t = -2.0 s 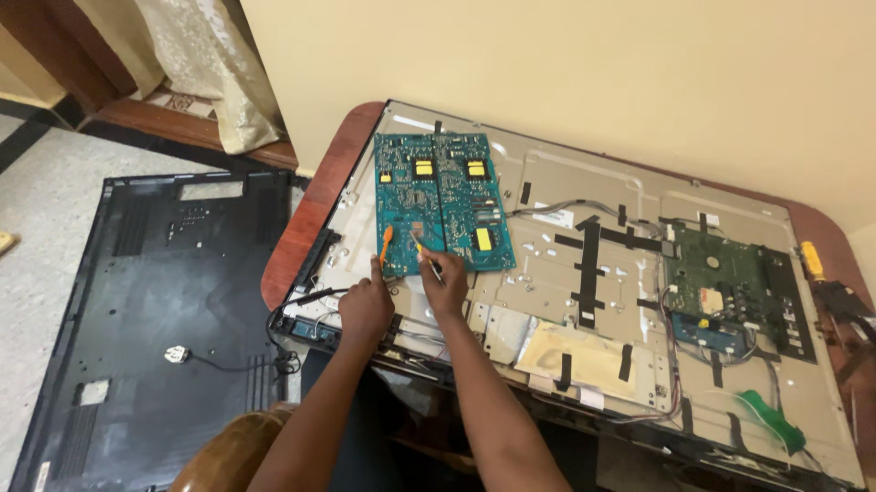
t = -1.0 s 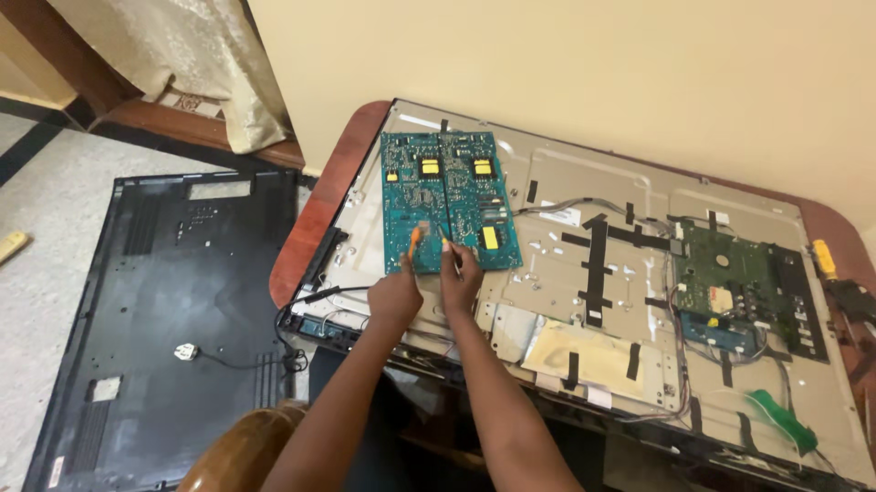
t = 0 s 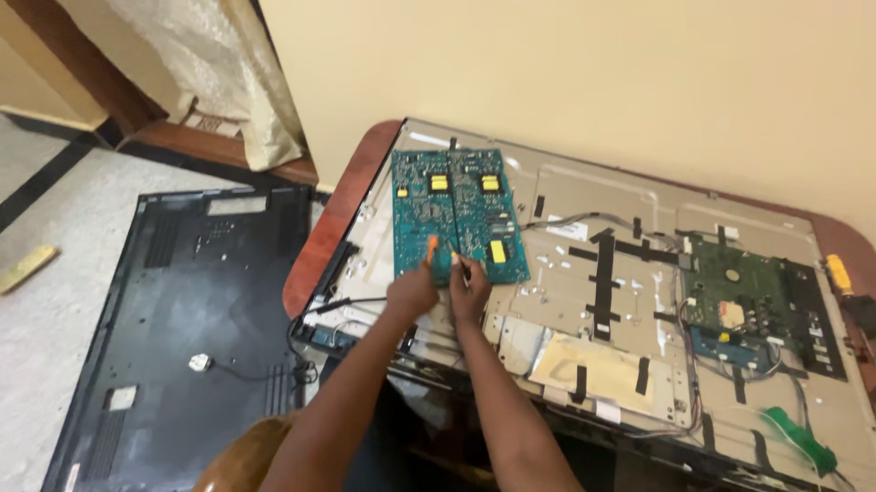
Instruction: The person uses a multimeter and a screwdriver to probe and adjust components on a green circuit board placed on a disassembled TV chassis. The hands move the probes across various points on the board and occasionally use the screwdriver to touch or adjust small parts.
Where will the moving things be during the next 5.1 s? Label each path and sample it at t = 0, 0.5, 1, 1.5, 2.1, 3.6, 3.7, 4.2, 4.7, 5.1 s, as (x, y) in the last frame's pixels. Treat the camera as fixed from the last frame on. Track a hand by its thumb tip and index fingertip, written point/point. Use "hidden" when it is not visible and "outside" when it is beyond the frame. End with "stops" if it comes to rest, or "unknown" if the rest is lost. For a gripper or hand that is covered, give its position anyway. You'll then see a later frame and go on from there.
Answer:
orange toothbrush: (430, 254) (430, 258) (434, 262) (436, 271) (439, 259) (427, 263) (427, 263) (404, 272) (398, 239) (398, 241)
thin yellow-handled screwdriver: (458, 264) (461, 265) (461, 264) (459, 269) (463, 263) (455, 265) (453, 265) (444, 271) (443, 258) (439, 266)
left hand: (428, 289)/(422, 266) (429, 295)/(418, 263) (436, 290)/(422, 266) (436, 307)/(434, 297) (451, 287)/(429, 260) (422, 310)/(422, 285) (437, 311)/(424, 287) (410, 316)/(392, 282) (401, 295)/(382, 253) (398, 293)/(383, 254)

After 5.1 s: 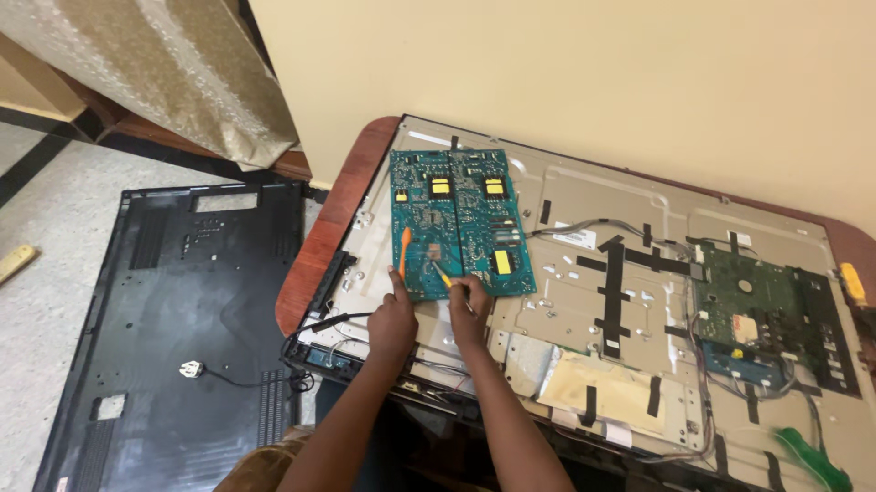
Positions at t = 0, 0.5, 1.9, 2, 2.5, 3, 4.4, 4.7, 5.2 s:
orange toothbrush: (402, 253) (405, 253) (406, 254) (408, 254) (405, 253) (420, 265) (409, 264) (410, 259) (415, 273)
left hand: (403, 309)/(386, 267) (405, 308)/(388, 269) (404, 308)/(390, 267) (404, 308)/(390, 267) (405, 308)/(390, 269) (415, 305)/(402, 273) (408, 311)/(396, 275) (410, 308)/(399, 273) (409, 309)/(400, 282)

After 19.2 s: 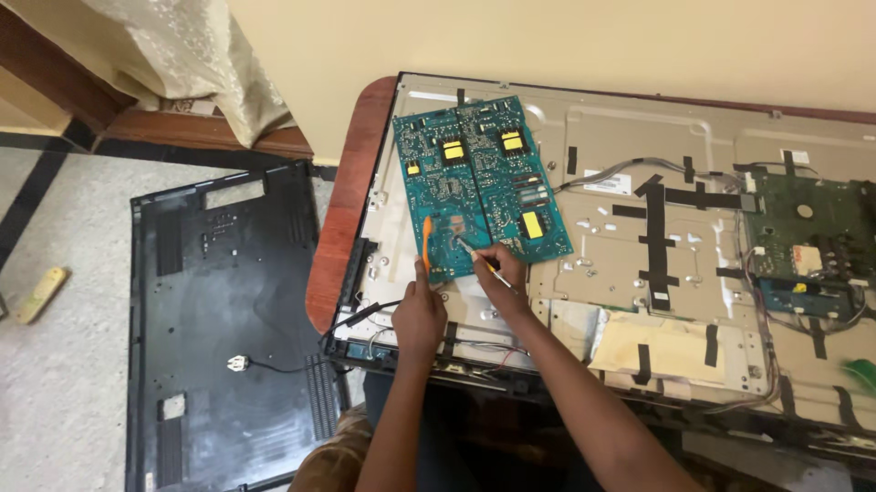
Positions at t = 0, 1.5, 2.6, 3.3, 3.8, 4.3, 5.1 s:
left hand: (433, 293)/(415, 257) (430, 288)/(417, 253) (430, 270)/(419, 250) stops

